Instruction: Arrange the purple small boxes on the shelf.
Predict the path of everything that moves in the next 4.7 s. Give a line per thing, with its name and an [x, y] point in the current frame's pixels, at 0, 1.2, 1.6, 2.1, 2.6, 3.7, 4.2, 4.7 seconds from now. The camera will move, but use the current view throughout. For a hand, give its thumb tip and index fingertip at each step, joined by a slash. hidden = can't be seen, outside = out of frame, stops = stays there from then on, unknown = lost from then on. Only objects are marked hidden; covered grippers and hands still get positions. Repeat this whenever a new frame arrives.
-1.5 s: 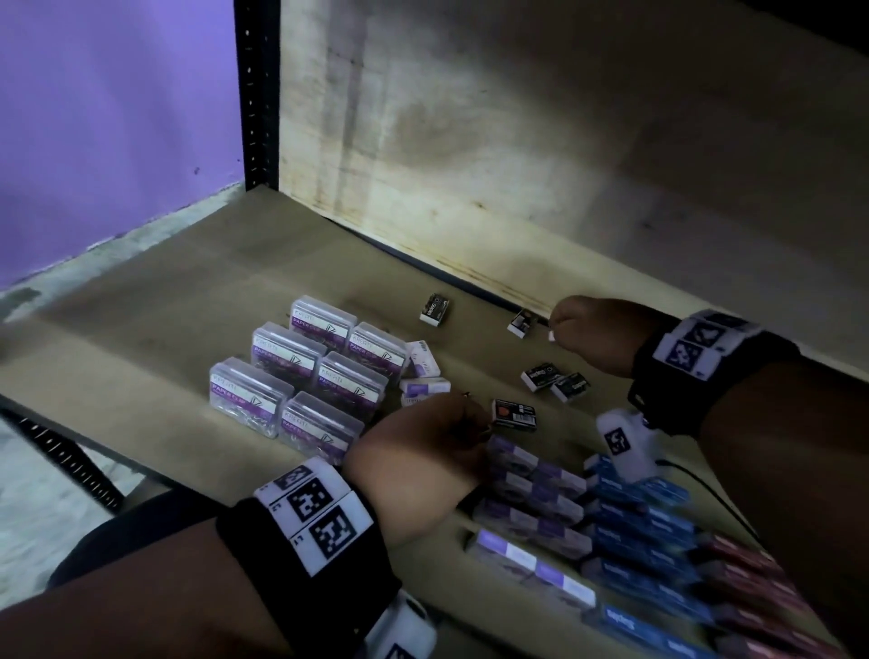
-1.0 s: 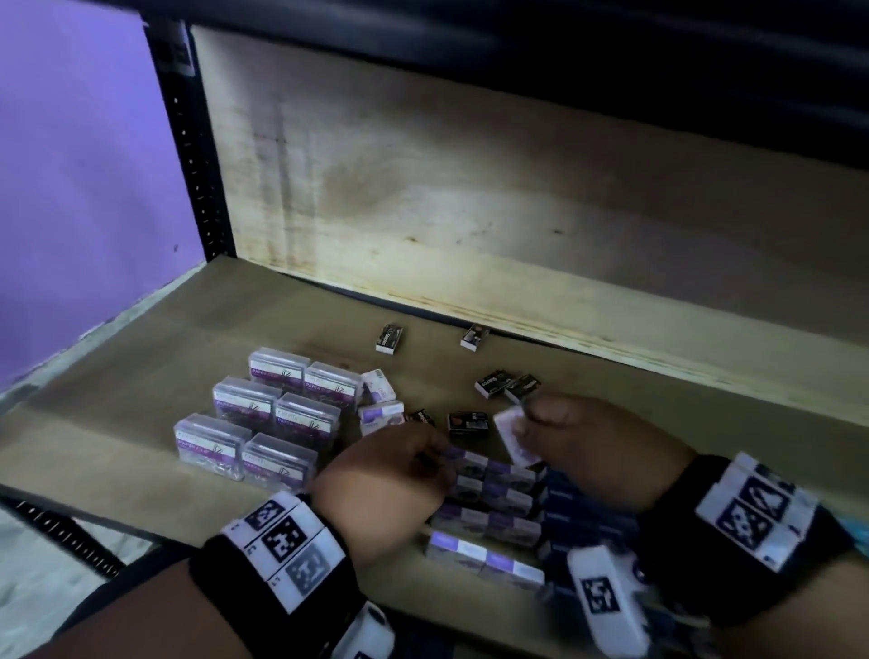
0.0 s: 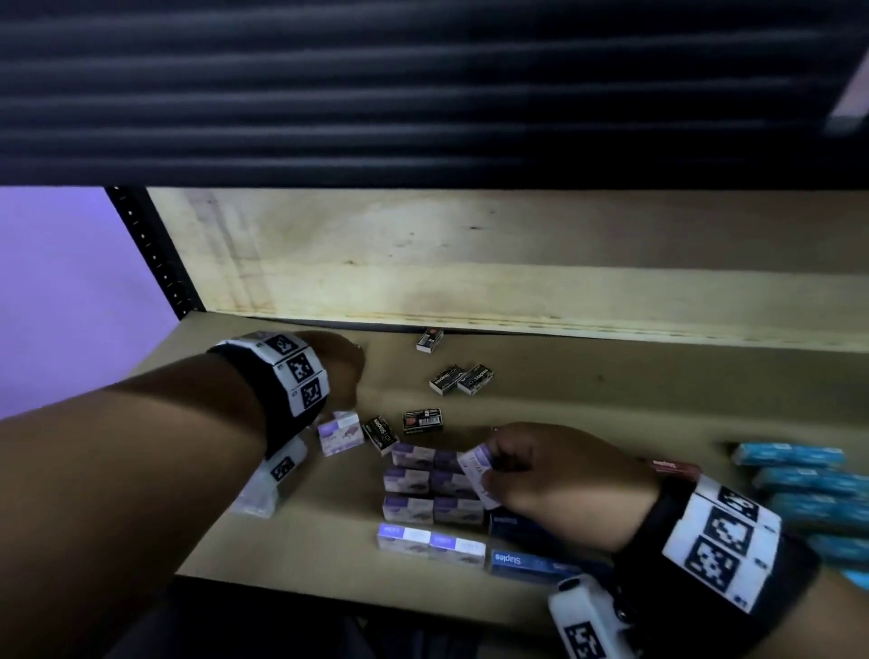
small purple and white box: [478, 473] [497, 470] [503, 454] [498, 443] [487, 388] [455, 421] [454, 429] [459, 437]
small purple and white box: [338, 427] [407, 423] [428, 449] [432, 448] [434, 415] [415, 435] stops
left hand: [350, 395]/[341, 389] [404, 413]/[398, 429] [425, 442]/[432, 445] [426, 455]/[441, 446] [428, 417]/[435, 414] [405, 432]/[407, 430] unknown
right hand: [483, 481]/[462, 468] [506, 477]/[489, 467] [510, 468]/[494, 436] [499, 456]/[484, 404] [491, 401]/[502, 392] [475, 406]/[479, 403] [465, 421]/[459, 411] [468, 406]/[475, 398]

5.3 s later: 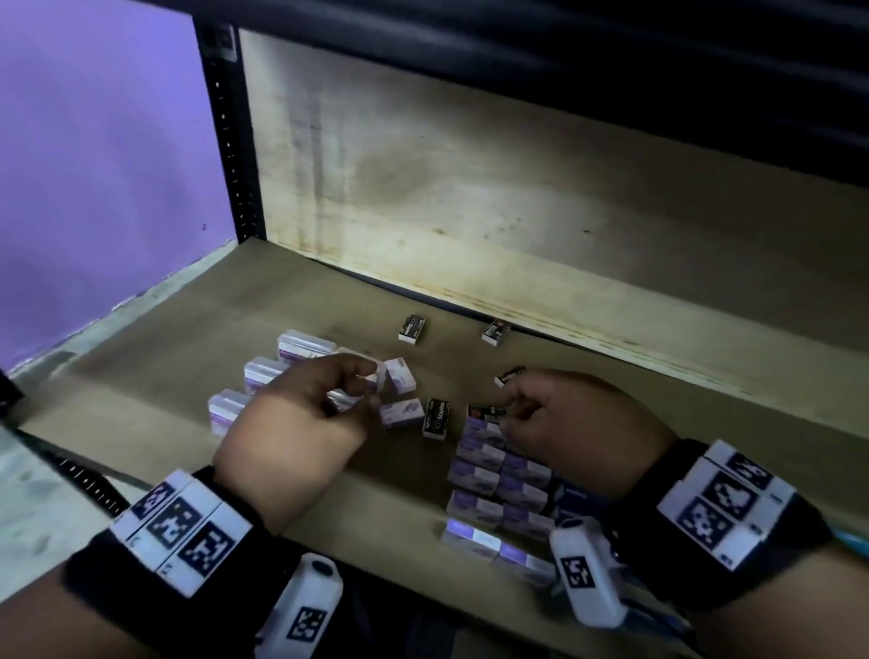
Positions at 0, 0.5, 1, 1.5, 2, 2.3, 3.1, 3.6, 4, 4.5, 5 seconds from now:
small purple and white box: [399, 375] [399, 375] [399, 375] [388, 376] [387, 380] [380, 394] [401, 385] [516, 441] [643, 516] [744, 581] [809, 600]
small purple and white box: [401, 412] [401, 412] [401, 412] [401, 412] [401, 412] [401, 412] [401, 412] [401, 412] [401, 412] [419, 401] [438, 390]
left hand: [381, 398]/[381, 382] [358, 406]/[357, 373] [349, 411]/[351, 376] [343, 410]/[343, 379] [339, 409]/[343, 380] [342, 412]/[342, 377] [361, 423]/[368, 398] [419, 470]/[418, 420] [414, 429]/[398, 421] [407, 415]/[381, 407] [433, 395]/[420, 385]
right hand: [499, 420]/[492, 403] [451, 393]/[444, 368] [419, 359]/[391, 336] [404, 382]/[396, 363] [424, 373]/[427, 358] [434, 357]/[437, 362] [433, 375]/[451, 379] [516, 438]/[530, 444] [577, 491]/[567, 481] [623, 532]/[604, 505] [675, 548]/[621, 507]

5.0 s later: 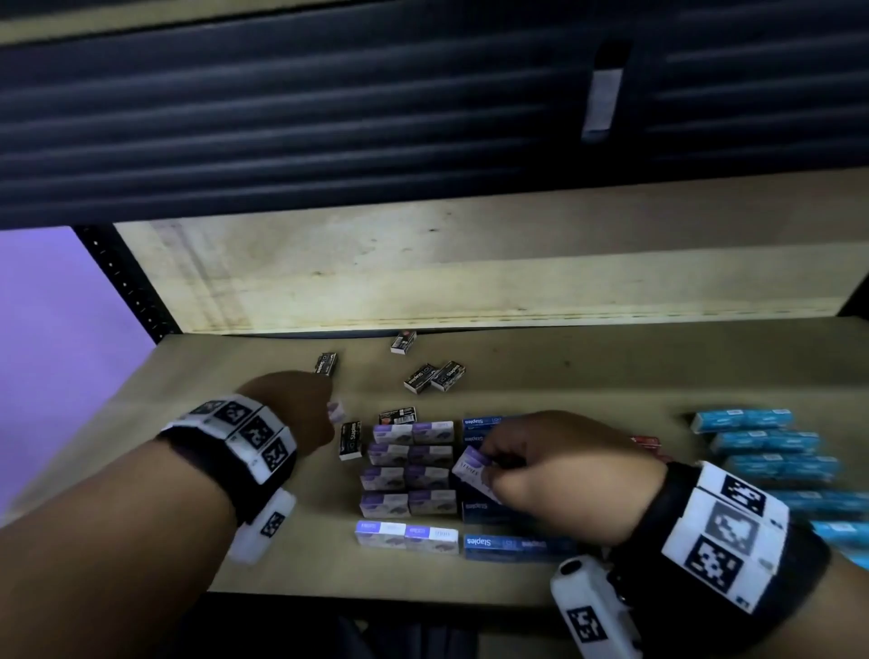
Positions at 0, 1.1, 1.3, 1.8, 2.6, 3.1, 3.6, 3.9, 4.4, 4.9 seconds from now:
small purple and white box: [477, 472] [468, 485] [469, 487] [478, 486] [466, 487] [472, 484] [449, 472] [441, 432] [427, 392] [421, 408]
small purple and white box: [335, 412] [406, 458] [415, 466] [418, 484] [395, 482] [412, 484] [390, 474] [369, 451] [337, 438] [329, 444]
left hand: [332, 417]/[317, 413] [393, 452]/[410, 444] [399, 458]/[413, 446] [415, 489]/[429, 457] [401, 481]/[405, 442] [414, 486]/[414, 476] [376, 480]/[380, 458] [361, 457]/[373, 440] [336, 449]/[342, 434] [328, 454]/[326, 437]
right hand: [484, 473]/[473, 456] [482, 484]/[475, 462] [481, 486]/[476, 465] [491, 484]/[482, 465] [477, 488]/[473, 468] [483, 486]/[474, 466] [462, 477]/[450, 460] [462, 440]/[460, 430] [449, 375]/[456, 382] [431, 397]/[428, 391]

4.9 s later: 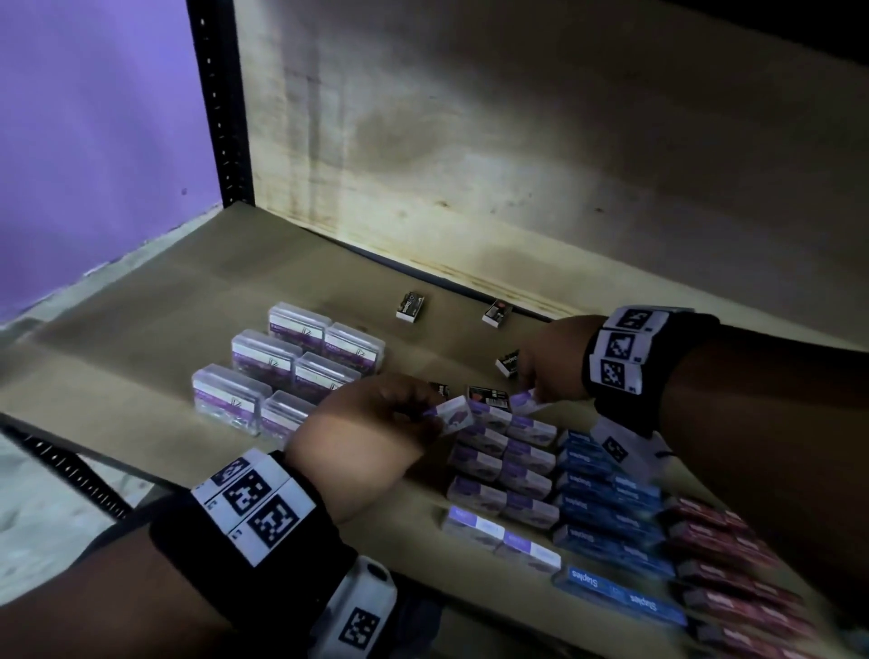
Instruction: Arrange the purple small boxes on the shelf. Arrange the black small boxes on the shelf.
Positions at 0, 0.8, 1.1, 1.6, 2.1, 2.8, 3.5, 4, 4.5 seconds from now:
small purple and white box: [527, 401] [480, 375] [523, 401] [531, 407] stops
small purple and white box: [452, 414] [451, 420] [456, 427] [476, 417] [506, 386] [498, 399] [490, 396] stops
small black staples box: [487, 398] [441, 370] stops
left hand: [443, 423]/[455, 407] [448, 431]/[466, 414] [451, 440]/[475, 422] [464, 422]/[492, 420] [496, 382]/[493, 386] [486, 386]/[487, 385] [483, 410]/[498, 386] [445, 395]/[448, 372] [419, 390]/[439, 360]
right hand: [535, 392]/[526, 381] [492, 370]/[494, 364] [531, 394]/[523, 381] [548, 370]/[553, 375] [658, 487]/[638, 457] [700, 522]/[675, 483] [651, 444]/[640, 420] [571, 363]/[553, 346] [558, 373]/[546, 356]

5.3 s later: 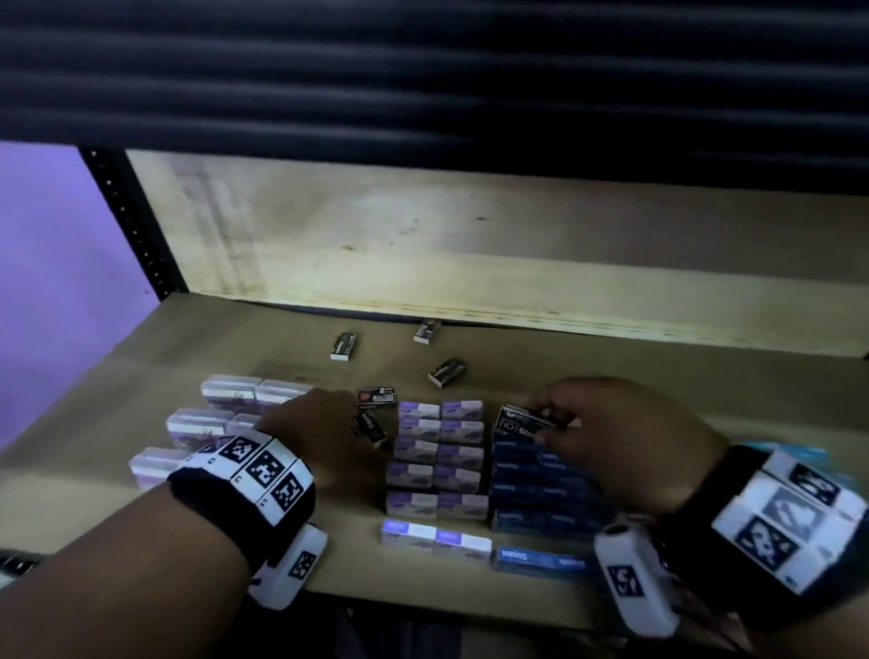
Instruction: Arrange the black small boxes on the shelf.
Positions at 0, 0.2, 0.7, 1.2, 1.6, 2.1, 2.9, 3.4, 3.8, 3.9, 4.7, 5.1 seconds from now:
small black staples box: [524, 423] [548, 452] [604, 485] [750, 510] outside outside outside outside hidden hidden hidden hidden
small black staples box: [368, 429] [372, 428] [360, 402] [484, 442] [730, 498] outside outside outside hidden hidden hidden hidden
left hand: [382, 443]/[351, 437] [390, 455]/[388, 451] [361, 421]/[351, 391] [478, 483]/[515, 427] [724, 509]/[771, 473] outside outside outside outside outside [468, 470]/[482, 451] [391, 460]/[422, 422]
right hand: [533, 437]/[530, 415] [553, 465]/[546, 429] [614, 500]/[605, 450] [766, 533]/[737, 482] outside outside outside outside outside outside [589, 470]/[562, 423] [496, 392]/[480, 379]

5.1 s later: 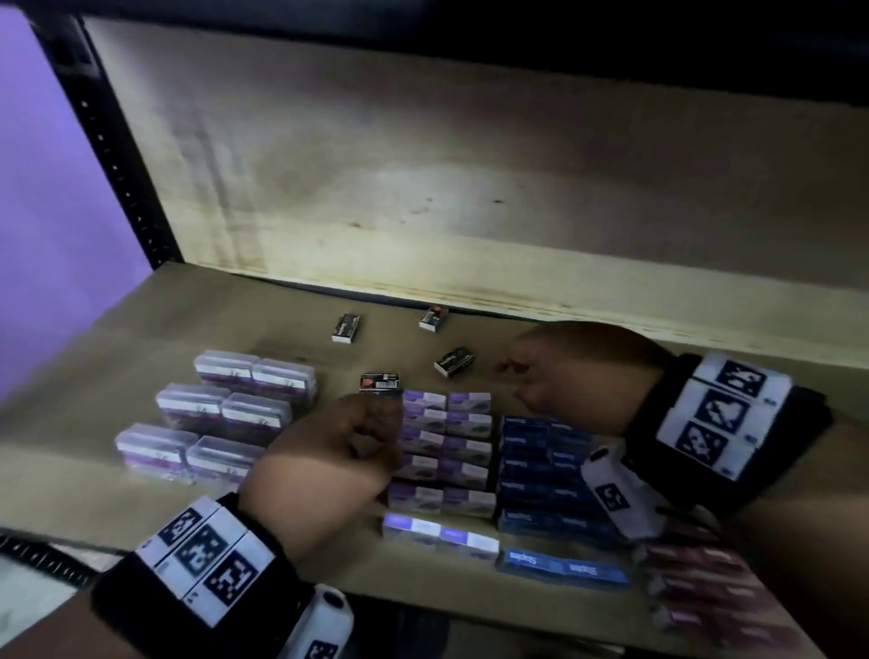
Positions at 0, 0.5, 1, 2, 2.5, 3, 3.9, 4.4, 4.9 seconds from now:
small black staples box: [454, 361] [454, 361] [455, 365] [540, 377] [595, 397] [609, 452] [633, 475] [691, 468] outside
small black staples box: [380, 383] [380, 383] [380, 383] [380, 383] [380, 383] [389, 382] [428, 379] [543, 443] [770, 534]
left hand: [397, 453]/[433, 414] [388, 453]/[390, 410] [383, 448]/[382, 408] [395, 436]/[420, 407] [382, 400]/[393, 388] [381, 382]/[377, 372] [415, 383]/[420, 397] [519, 438]/[550, 437] [768, 536]/[755, 501]
right hand: [510, 386]/[492, 370] [461, 349]/[439, 334] [463, 360]/[464, 349] [522, 383]/[521, 342] [587, 399]/[584, 369] [612, 452]/[616, 427] [644, 479]/[638, 443] [723, 481]/[706, 454] outside

